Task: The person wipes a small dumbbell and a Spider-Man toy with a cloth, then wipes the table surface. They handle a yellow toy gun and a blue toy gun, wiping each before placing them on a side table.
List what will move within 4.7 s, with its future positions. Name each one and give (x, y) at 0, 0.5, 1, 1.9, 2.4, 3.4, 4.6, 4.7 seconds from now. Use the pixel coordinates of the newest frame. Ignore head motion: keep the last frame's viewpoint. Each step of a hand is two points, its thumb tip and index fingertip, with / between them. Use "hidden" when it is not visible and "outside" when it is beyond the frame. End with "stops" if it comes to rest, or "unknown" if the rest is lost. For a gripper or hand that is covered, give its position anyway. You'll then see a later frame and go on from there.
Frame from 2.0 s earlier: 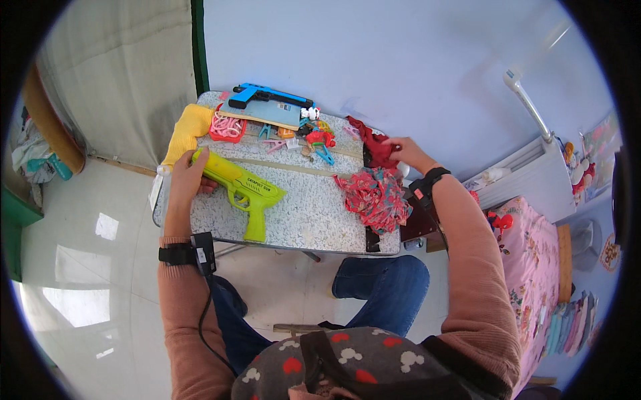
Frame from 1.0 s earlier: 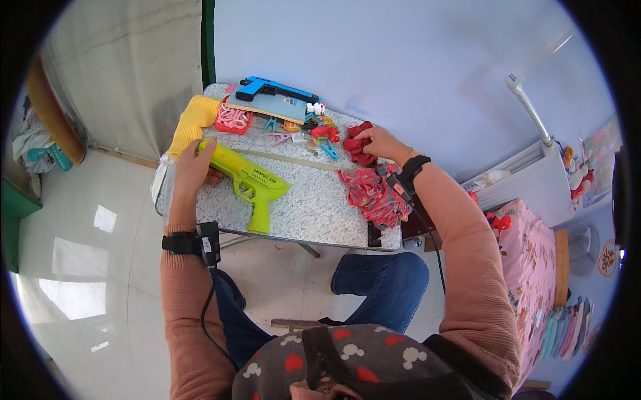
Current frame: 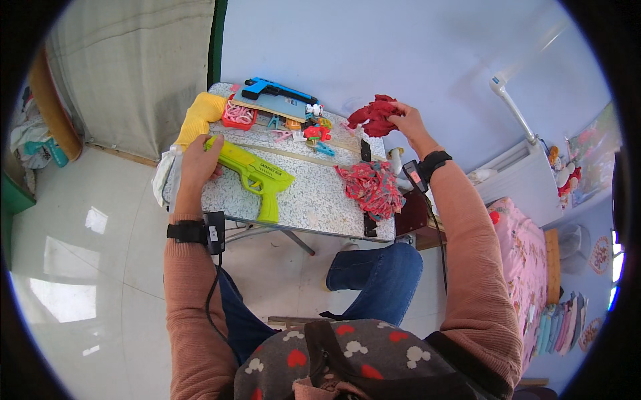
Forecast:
yellow-green toy gun: (256, 171) (256, 171) (257, 173) (257, 171) (257, 173) (257, 171) (311, 186) (315, 192)
dark red cloth: (376, 116) (354, 145) (351, 144) (370, 143) (358, 132) (392, 141) (450, 250) (450, 250)
left hand: (222, 136)/(213, 139) (222, 137)/(212, 141) (222, 137)/(212, 142) (221, 136)/(213, 142) (221, 137)/(212, 144) (221, 138)/(213, 141) (237, 145)/(240, 148) (246, 150)/(248, 152)
right hand: (387, 118)/(382, 105) (363, 152)/(348, 142) (355, 146)/(346, 140) (374, 148)/(367, 138) (360, 138)/(351, 130) (405, 144)/(397, 132) (334, 223)/(333, 204) (338, 225)/(334, 207)

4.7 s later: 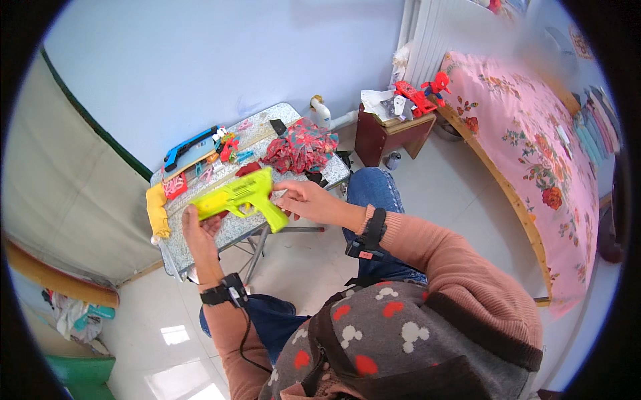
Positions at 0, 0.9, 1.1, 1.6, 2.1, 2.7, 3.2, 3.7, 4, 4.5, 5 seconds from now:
yellow-green toy gun: (240, 195) (409, 100) (411, 104) (404, 95) stops
dark red cloth: (250, 170) (279, 168) (279, 167) (277, 163) (277, 162) (272, 157) (260, 165) (247, 174) (247, 164) (259, 111) (253, 142)
left hand: (188, 205)/(195, 204) (246, 198)/(233, 185) (245, 200)/(235, 189) (245, 203)/(235, 194) (245, 203)/(234, 195) (250, 201)/(239, 193) (254, 199)/(241, 192) (255, 198)/(243, 191) (249, 197)/(237, 189) (175, 166)/(163, 168) (176, 171)/(165, 175)
right hand: (276, 203)/(270, 192) (397, 123)/(395, 128) (401, 118)/(401, 123) (397, 107)/(397, 113) (399, 106)/(397, 113) (405, 104)/(403, 112) (389, 120)/(383, 126) (272, 146)/(269, 147) (257, 174)/(256, 172) (261, 164)/(258, 159) (261, 204)/(243, 181)

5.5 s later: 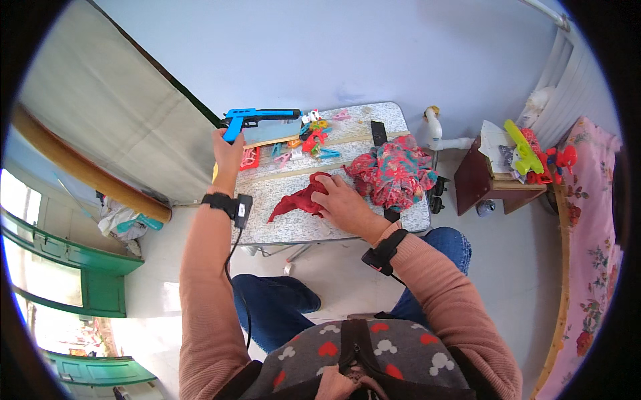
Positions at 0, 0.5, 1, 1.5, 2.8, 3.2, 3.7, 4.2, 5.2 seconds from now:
dark red cloth: (306, 196) (299, 169) (326, 174) (312, 161) (315, 188) (316, 189) (316, 190) (314, 192) (308, 197)
blue and black toy gun: (252, 117) (289, 192) (274, 181) (286, 181) (271, 208) (269, 205) (232, 182) (229, 179) (235, 174)
left hand: (241, 134)/(231, 131) (296, 196)/(282, 174) (272, 209)/(255, 194) (273, 199)/(270, 190) (268, 220)/(282, 222) (276, 215)/(276, 217) (235, 197)/(236, 195) (226, 202)/(219, 195) (309, 121)/(311, 112)
right hand: (322, 211)/(316, 200) (305, 192)/(294, 169) (335, 185)/(326, 169) (319, 183)/(310, 163) (321, 198)/(316, 185) (324, 202)/(317, 188) (326, 200)/(318, 187) (322, 205)/(317, 192) (317, 210)/(313, 201)

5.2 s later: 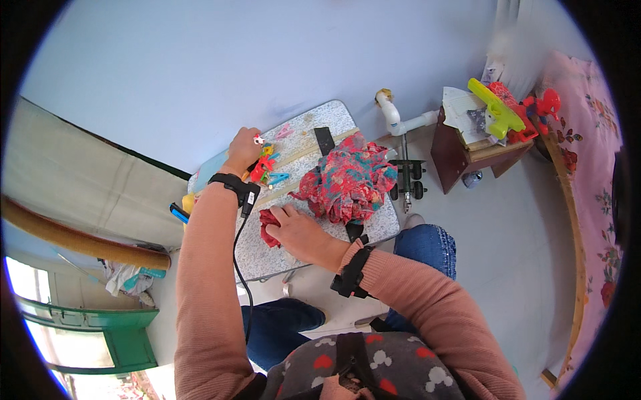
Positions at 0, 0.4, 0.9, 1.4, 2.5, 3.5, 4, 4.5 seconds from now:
dark red cloth: (269, 227) (270, 227) (258, 214) (271, 208) (270, 208) (268, 227) (270, 223) (278, 210)
small white toy figure: (257, 140) (239, 149) (245, 180) (254, 218) (247, 230) (211, 252) (216, 256) hidden
left hand: (259, 144)/(259, 134) (240, 148)/(237, 144) (252, 222)/(248, 204) (246, 218)/(249, 203) (236, 223)/(242, 227) (221, 253)/(212, 244) (229, 216)/(221, 202) (266, 176)/(258, 166)
right hand: (282, 238)/(275, 230) (284, 235)/(276, 228) (271, 230)/(251, 212) (268, 213)/(258, 198) (274, 221)/(264, 198) (281, 235)/(265, 220) (280, 228)/(269, 213) (285, 218)/(277, 198)

